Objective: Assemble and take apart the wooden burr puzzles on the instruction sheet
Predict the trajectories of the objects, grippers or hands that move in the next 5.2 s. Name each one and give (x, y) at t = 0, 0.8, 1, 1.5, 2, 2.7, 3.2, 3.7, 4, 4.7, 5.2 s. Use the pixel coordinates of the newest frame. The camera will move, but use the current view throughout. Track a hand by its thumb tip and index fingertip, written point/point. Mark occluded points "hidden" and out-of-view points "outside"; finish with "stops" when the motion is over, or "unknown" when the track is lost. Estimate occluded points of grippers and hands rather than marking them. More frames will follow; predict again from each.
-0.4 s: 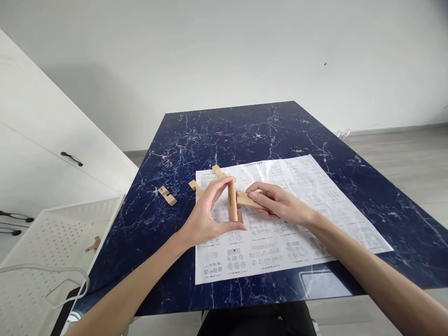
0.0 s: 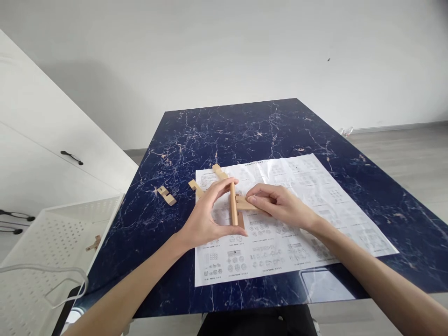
slotted wooden slat, light-edged: (234, 204) (236, 208) (236, 210) (236, 209) (239, 212) (242, 209) (237, 206) stops
left hand: (250, 240)/(241, 180) (250, 243)/(243, 183) (250, 247)/(245, 185) (251, 251)/(248, 183) (249, 245)/(246, 185) (252, 244)/(242, 178) (249, 238)/(242, 178) stops
right hand: (248, 200)/(247, 205) (246, 200)/(247, 206) (246, 202)/(250, 210) (245, 199)/(248, 208) (246, 199)/(255, 211) (249, 192)/(246, 200) (251, 192)/(254, 204) stops

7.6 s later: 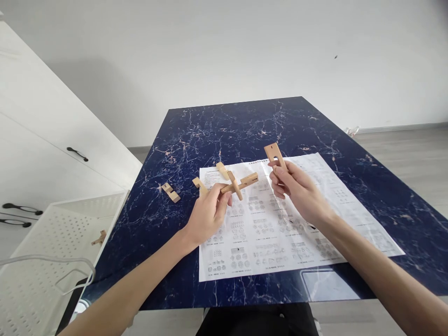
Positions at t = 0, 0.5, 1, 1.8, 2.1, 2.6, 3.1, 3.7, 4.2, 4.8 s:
slotted wooden slat, light-edged: (234, 185) (237, 188) (241, 190) (241, 192) (242, 192) (243, 192) (243, 192) (245, 194) (245, 192) (244, 195)
notched flat wooden slat: (240, 185) (231, 192) (236, 192) (238, 193) (239, 193) (239, 193) (239, 194) (241, 196) (250, 191) (252, 194)
slotted flat wooden slat, darker: (277, 162) (250, 178) (248, 181) (246, 184) (247, 184) (249, 184) (247, 186) (246, 189) (242, 191) (245, 194)
left hand: (229, 193)/(231, 199) (230, 195)/(231, 196) (232, 197)/(232, 198) (235, 198)/(234, 200) (235, 198)/(235, 200) (236, 199)/(235, 200) stops
right hand: (275, 167)/(271, 173) (257, 189)/(258, 206) (253, 190)/(256, 216) (250, 194)/(262, 227) (250, 196)/(265, 231) (252, 195)/(275, 235) (251, 195)/(274, 236) (252, 197)/(275, 238) (245, 202)/(256, 231) (245, 208)/(262, 233)

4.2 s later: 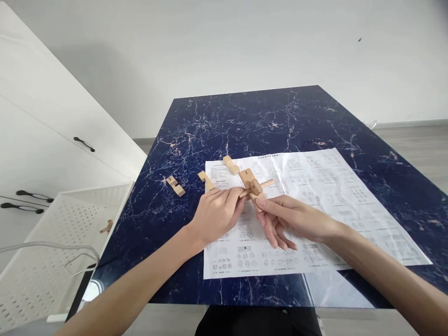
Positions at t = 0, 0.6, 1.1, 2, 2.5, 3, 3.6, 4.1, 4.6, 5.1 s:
slotted wooden slat, light-edged: (255, 188) (252, 191) (256, 189) (252, 185) (265, 172) (330, 146) (326, 155) stops
notched flat wooden slat: (260, 187) (261, 191) (260, 189) (253, 186) (264, 172) (330, 149) (328, 155) stops
slotted flat wooden slat, darker: (252, 188) (254, 190) (256, 189) (251, 186) (262, 172) (330, 149) (328, 153) stops
notched wooden block with ink mark: (176, 186) (176, 186) (176, 186) (176, 186) (176, 186) (176, 186) (176, 186) (172, 185) (204, 181) (211, 176)
notched light wooden block: (206, 180) (206, 180) (206, 180) (206, 180) (206, 180) (206, 180) (206, 180) (206, 180) (209, 178) (217, 174)
left hand: (244, 197)/(243, 197) (243, 198)/(244, 200) (244, 197)/(245, 199) (244, 199)/(235, 206) (247, 202)/(234, 211) (247, 208)/(237, 218) (239, 202)/(230, 210) (185, 195)/(169, 170) (212, 191)/(199, 165) (221, 182)/(211, 161)
right hand: (254, 199)/(265, 230) (255, 205)/(271, 233) (257, 199)/(271, 230) (258, 191)/(264, 218) (273, 173)/(272, 199) (333, 147)/(334, 164) (322, 210)/(324, 236) (318, 234)/(319, 257) (320, 236)/(321, 261) (321, 236)/(321, 260)

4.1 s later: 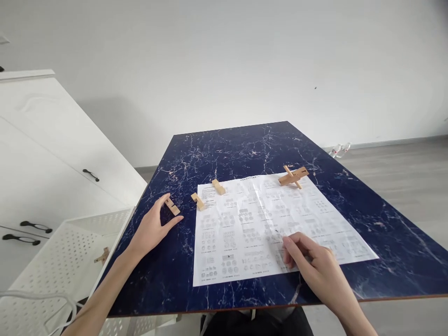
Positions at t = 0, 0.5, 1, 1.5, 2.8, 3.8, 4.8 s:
notched wooden block with ink mark: (172, 206) (197, 202) (203, 197) (210, 190) (229, 237) (224, 231) (236, 231)
notched light wooden block: (198, 202) (202, 200) (208, 196) (214, 189) (235, 233) (237, 231) (247, 225)
notched wooden block marked 3: (218, 187) (218, 187) (218, 187) (220, 186) (245, 230) (243, 226) (251, 232)
left hand: (182, 214)/(170, 194) (204, 210)/(194, 189) (212, 202)/(203, 185) (226, 193)/(216, 182) (235, 249)/(226, 223) (232, 243)/(220, 216) (243, 253)/(231, 215)
right hand: (283, 238)/(288, 260) (284, 239)/(289, 262) (284, 238)/(289, 261) (285, 238)/(289, 260) (284, 240)/(288, 262) (247, 238)/(245, 235) (251, 242)/(250, 238)

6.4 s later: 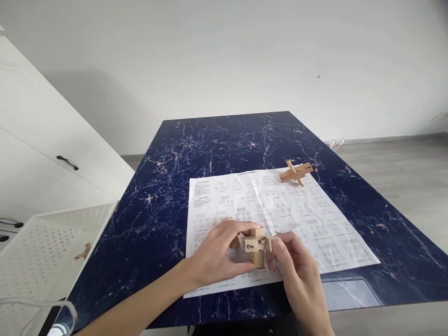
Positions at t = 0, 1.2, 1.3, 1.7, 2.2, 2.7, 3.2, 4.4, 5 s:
notched wooden block with ink mark: (234, 241) (234, 241) (234, 241) (234, 241) (234, 241) (234, 241) (234, 241) (234, 241) (232, 230)
notched light wooden block: (259, 246) (257, 255) (258, 254) (260, 255) (258, 260) (255, 260) (260, 259) (262, 281) (259, 251)
notched wooden block marked 3: (258, 245) (255, 241) (255, 239) (258, 240) (258, 248) (255, 248) (258, 245) (261, 260) (286, 242)
left hand: (264, 267)/(259, 232) (258, 243)/(258, 237) (258, 244)/(259, 236) (271, 286)/(262, 234) (264, 289)/(263, 241) (263, 291)/(260, 237) (266, 292)/(260, 236) (270, 311)/(267, 253) (266, 265)/(258, 228)
right hand: (276, 239)/(273, 256) (265, 241)/(265, 265) (266, 241)/(265, 264) (269, 241)/(264, 259) (269, 254)/(261, 252) (264, 254)/(257, 255) (268, 246)/(263, 260) (275, 269)/(266, 268) (300, 252)/(286, 258)

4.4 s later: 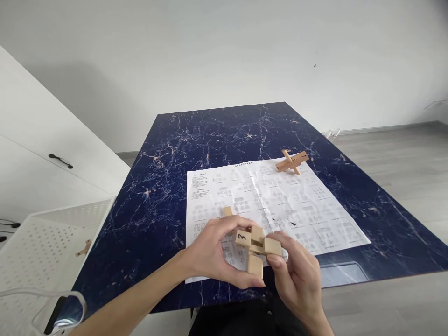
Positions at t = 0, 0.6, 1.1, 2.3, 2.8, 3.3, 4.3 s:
notched wooden block with ink mark: (229, 217) (228, 215) (228, 214) (236, 210) (241, 212) (237, 214) (249, 237)
notched light wooden block: (255, 254) (254, 233) (243, 223) (243, 223) hidden hidden hidden
notched wooden block marked 3: (258, 244) (282, 226) (267, 221) (258, 223) (262, 222) (254, 228) (250, 231)
left hand: (266, 289)/(263, 237) (263, 250)/(254, 215) (243, 229)/(231, 205) (244, 218)/(241, 223) (248, 220)/(251, 224) (257, 239)/(250, 206) (258, 243)/(254, 227)
right hand: (271, 250)/(263, 251) (294, 234)/(281, 241) (279, 222)/(274, 246) (271, 224)/(269, 246) (276, 224)/(271, 246) (263, 231)/(258, 241) (256, 234)/(257, 250)

